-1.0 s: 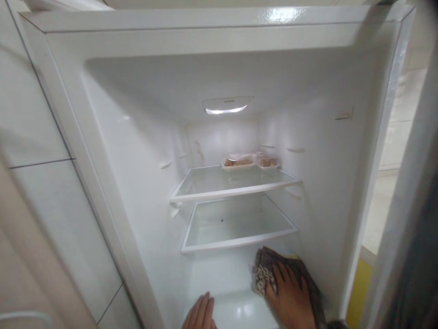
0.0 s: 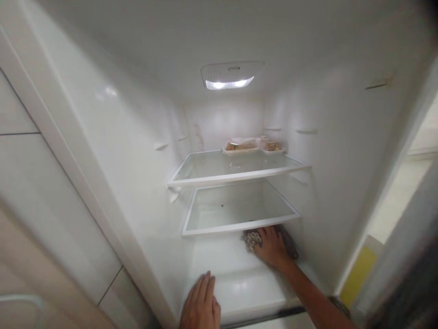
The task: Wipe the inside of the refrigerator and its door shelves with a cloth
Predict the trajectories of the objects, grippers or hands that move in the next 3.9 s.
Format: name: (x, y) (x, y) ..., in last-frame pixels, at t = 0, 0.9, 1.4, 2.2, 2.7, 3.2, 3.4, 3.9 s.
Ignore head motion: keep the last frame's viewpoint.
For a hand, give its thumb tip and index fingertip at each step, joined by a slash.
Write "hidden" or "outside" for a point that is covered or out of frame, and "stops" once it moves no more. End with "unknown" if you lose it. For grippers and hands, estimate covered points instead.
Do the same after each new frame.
gray-brown patterned cloth: (247, 225) (215, 256) (221, 226) (273, 247) (212, 264) (213, 267) (214, 261) (224, 286)
left hand: (208, 298)/(215, 278) (210, 294)/(211, 271) (204, 299)/(214, 282) (209, 298)/(214, 280) (208, 303)/(212, 281) (224, 271)/(210, 257) (233, 263)/(215, 247) (245, 307)/(233, 269)

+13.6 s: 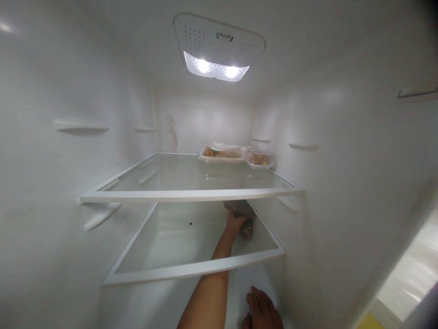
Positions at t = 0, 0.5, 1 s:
gray-brown patterned cloth: (241, 217) (263, 269) (275, 301)
left hand: (246, 219)/(240, 207) (261, 283)/(267, 261) (258, 311)/(259, 279)

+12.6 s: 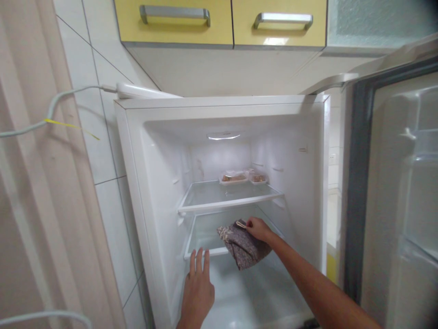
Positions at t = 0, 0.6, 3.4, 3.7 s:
gray-brown patterned cloth: (244, 243) (248, 241) (219, 238) (217, 240)
left hand: (201, 284)/(207, 252) (204, 282)/(208, 252) (209, 242)/(208, 226) (234, 238)/(221, 231)
right hand: (247, 228)/(246, 228) (237, 246)/(237, 234) (211, 228)/(204, 226) (268, 270)/(262, 265)

